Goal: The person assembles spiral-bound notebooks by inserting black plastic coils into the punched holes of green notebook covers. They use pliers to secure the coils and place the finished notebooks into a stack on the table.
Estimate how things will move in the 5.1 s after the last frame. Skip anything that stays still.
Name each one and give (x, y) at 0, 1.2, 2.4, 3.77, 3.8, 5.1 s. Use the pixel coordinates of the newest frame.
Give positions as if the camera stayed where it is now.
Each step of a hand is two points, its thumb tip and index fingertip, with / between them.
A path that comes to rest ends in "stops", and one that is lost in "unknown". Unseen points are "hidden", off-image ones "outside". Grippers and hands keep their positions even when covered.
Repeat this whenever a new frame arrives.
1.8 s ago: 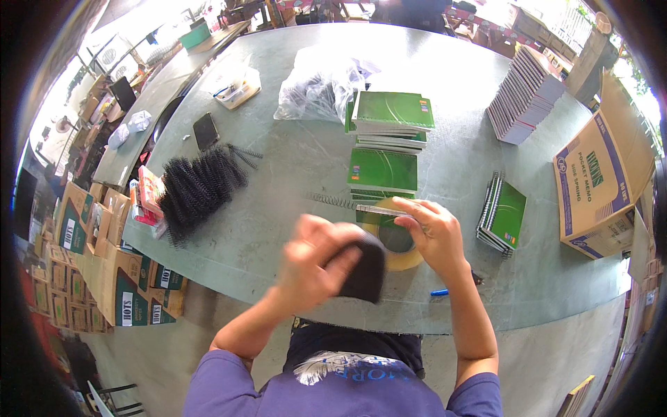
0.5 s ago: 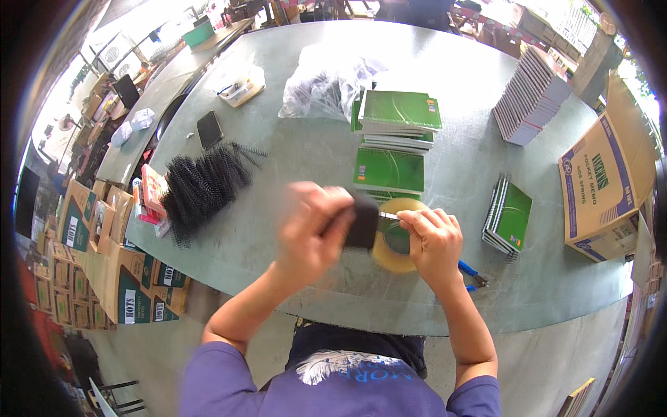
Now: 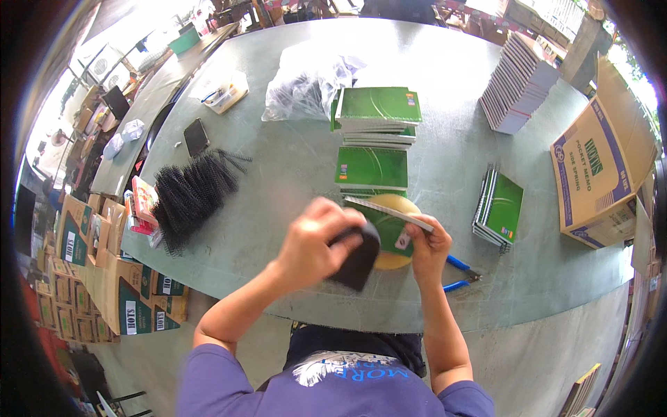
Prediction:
black rubber pad: (356, 256) (385, 284) (371, 313) stops
green notebook: (389, 224) (371, 221) (401, 231) (504, 203) stops
green notebook: (372, 169) (372, 169) (372, 169) (370, 171) (371, 170) (420, 232)
black spiral coil: (365, 203) (369, 217) (410, 233) hidden hidden hidden
left hand: (352, 239)/(356, 222) (384, 266)/(389, 251) (403, 236)/(413, 224) (365, 276)/(370, 262) (359, 276)/(363, 261) (380, 189)/(377, 190)
right hand: (404, 224)/(405, 214) (389, 238)/(382, 220) (408, 241)/(404, 228) (347, 192)/(349, 176) (348, 191)/(349, 178) (446, 234)/(441, 221)

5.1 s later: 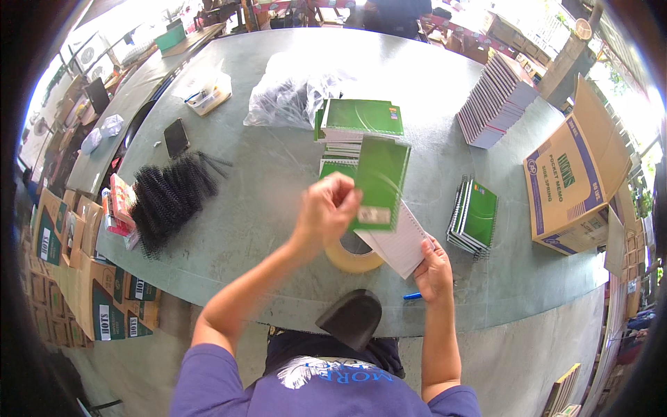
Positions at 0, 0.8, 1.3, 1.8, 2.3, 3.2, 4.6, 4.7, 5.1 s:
green notebook: (398, 240) (400, 239) (362, 221) (361, 232) (345, 237) (356, 227) (355, 221) (359, 222) (358, 226)
black spiral coil: hidden hidden hidden hidden hidden (241, 172) (261, 186) (274, 187) (299, 242)
left hand: (362, 197)/(359, 199) (380, 178)/(378, 166) (347, 234)/(341, 194) (350, 245)/(352, 227) (245, 169)/(253, 160) (239, 177)/(242, 173) (291, 180)/(293, 170) (303, 176)/(306, 163) (320, 227)/(318, 225)
right hand: (424, 242)/(419, 230) (419, 249)/(422, 236) (378, 233)/(390, 220) (363, 240)/(394, 207) (348, 238)/(347, 230) (354, 228)/(351, 218) (349, 216)/(347, 208) (350, 218)/(347, 209) (343, 224)/(338, 215)

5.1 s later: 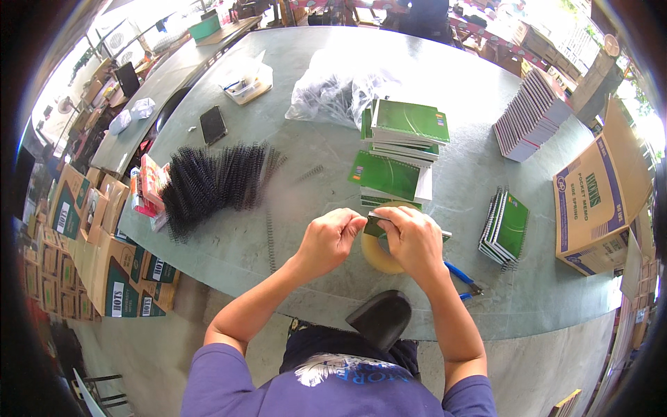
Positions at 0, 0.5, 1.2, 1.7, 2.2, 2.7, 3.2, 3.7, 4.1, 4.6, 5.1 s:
black rubber pad: (380, 318) (380, 318) (380, 318) (389, 321) (356, 218) (366, 229) (363, 271) (361, 244) (366, 282) (352, 278) (358, 282)
green notebook: (402, 226) (398, 227) (401, 236) (393, 229) (404, 235) (403, 241) (397, 240) (400, 234) (396, 233) stops
black spiral coil: (339, 238) (328, 261) (361, 223) (346, 222) (374, 224) (388, 223) (356, 205) (385, 228) (358, 215) (366, 222) (346, 216)
left hand: (362, 225)/(359, 222) (358, 211)/(361, 217) (359, 226)/(356, 209) (388, 314)/(394, 292) (352, 226)/(362, 209) (358, 221)/(360, 207) (354, 245)/(362, 230) (351, 232)/(353, 216) (374, 254)/(382, 239) (361, 231)/(357, 219) (363, 275)/(356, 253)
right hand: (384, 224)/(380, 214) (387, 229)/(376, 215) (376, 224)/(382, 213) (392, 235)/(403, 226) (413, 241)/(411, 229) (411, 242)/(409, 234) (414, 250)/(410, 234) (405, 239)/(406, 230) (392, 236)/(392, 224) (387, 234)/(389, 224) (384, 230)/(389, 216)

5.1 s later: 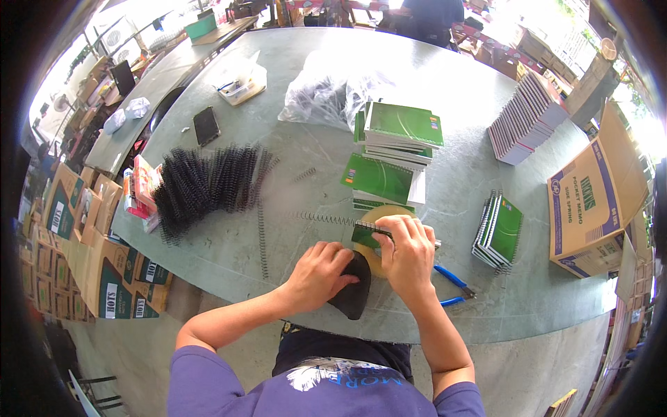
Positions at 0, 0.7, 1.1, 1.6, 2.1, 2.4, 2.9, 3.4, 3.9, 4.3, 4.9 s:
black rubber pad: (350, 286) (348, 228) (363, 286) (369, 280) (352, 301) stops
blue-handled pliers: (456, 289) (456, 289) (456, 289) (456, 289) (456, 289) (456, 289) (456, 289) (447, 337) (350, 251) (355, 249) (315, 237)
green notebook: (384, 238) (392, 240) (409, 243) (412, 248) (421, 243) (419, 243) (432, 252) (415, 268) (410, 275) (412, 270) (401, 249)
black spiral coil: (339, 220) (380, 231) (350, 220) (350, 223) (375, 231) (375, 233) (331, 217) (347, 231) (343, 224) (338, 221) (337, 202)
left hand: (355, 279)/(349, 257) (344, 241)/(348, 220) (360, 252)/(369, 243) (362, 256)/(372, 244) (369, 243)/(366, 228) (368, 242)/(363, 226) (413, 324)/(435, 297) (425, 333)/(434, 312) (332, 268)/(332, 235) (341, 266)/(334, 233) (330, 253)/(310, 235)
right hand: (376, 235)/(382, 220) (385, 239)/(388, 229) (404, 250)/(404, 234) (404, 253)/(404, 241) (408, 247)/(405, 237) (403, 243)/(401, 233) (397, 238)/(390, 224) (372, 240)/(378, 230) (378, 239)/(383, 231) (378, 241)/(382, 232) (399, 239)/(403, 229)

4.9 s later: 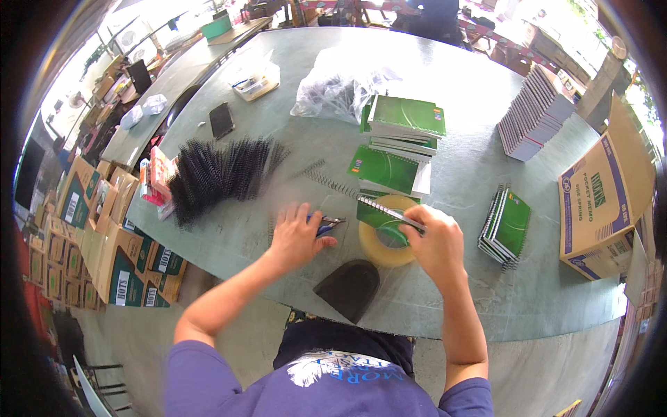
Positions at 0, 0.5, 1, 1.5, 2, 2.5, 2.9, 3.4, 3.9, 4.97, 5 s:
black rubber pad: (348, 290) (381, 247) (378, 272) (383, 307) (377, 311) stops
green notebook: (388, 217) (401, 231) (398, 230) (400, 229) (416, 241) (402, 229) (399, 231) (519, 220) stops
green notebook: (388, 170) (388, 170) (388, 170) (388, 170) (388, 170) (388, 170) (388, 170) (388, 170) (388, 168) (398, 224) (398, 225)
black spiral coil: (344, 190) (360, 213) (379, 213) (391, 216) (410, 237) (400, 227) (396, 226) hidden hidden hidden hidden
left hand: (337, 241)/(318, 222) (373, 238)/(372, 222) (385, 248)/(396, 236) (392, 287)/(402, 276) (408, 240)/(406, 226) (432, 255)/(435, 240) (426, 257)/(439, 248) (436, 357)/(450, 351) outside (390, 233)/(388, 210) (389, 232)/(387, 209)
right hand: (403, 228)/(407, 217) (411, 238)/(410, 226) (410, 246)/(411, 229) (411, 244)/(411, 225) (424, 250)/(425, 236) (425, 255)/(427, 247) (424, 255)/(427, 247) (499, 248)/(506, 235) (404, 193)/(406, 181) (411, 233)/(422, 218) (411, 233)/(422, 218)

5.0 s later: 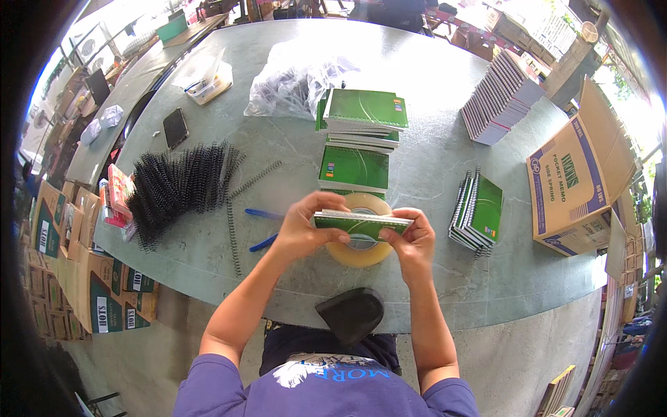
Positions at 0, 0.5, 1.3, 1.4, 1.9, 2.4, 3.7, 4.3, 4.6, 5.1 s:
black rubber pad: (351, 315) (351, 315) (351, 315) (351, 315) (351, 315) (351, 315) (350, 323) (310, 206) (324, 202) (354, 217)
green notebook: (362, 223) (356, 235) (357, 224) (359, 224) (359, 224) (367, 220) (341, 222) (374, 230) (378, 226) (379, 233)
black spiral coil: (232, 238) (232, 238) (265, 231) (272, 232) (303, 272) (308, 227) (290, 209) (351, 223) (367, 220) (376, 230)
left hand: (353, 233)/(348, 209) (312, 227)/(299, 211) (278, 238)/(277, 226) (285, 240)/(283, 226) (298, 262)/(293, 242) (306, 232)/(308, 217) (350, 311)/(368, 289) (295, 197)/(302, 178) (323, 209)/(335, 189) (346, 215)/(359, 197)
right hand: (376, 232)/(386, 215) (348, 234)/(345, 220) (345, 225)/(339, 217) (344, 226)/(339, 219) (340, 223)/(337, 214) (323, 221)/(335, 207) (358, 224)/(357, 210) (382, 239)/(379, 223) (384, 237)/(382, 224) (374, 242)/(370, 226)

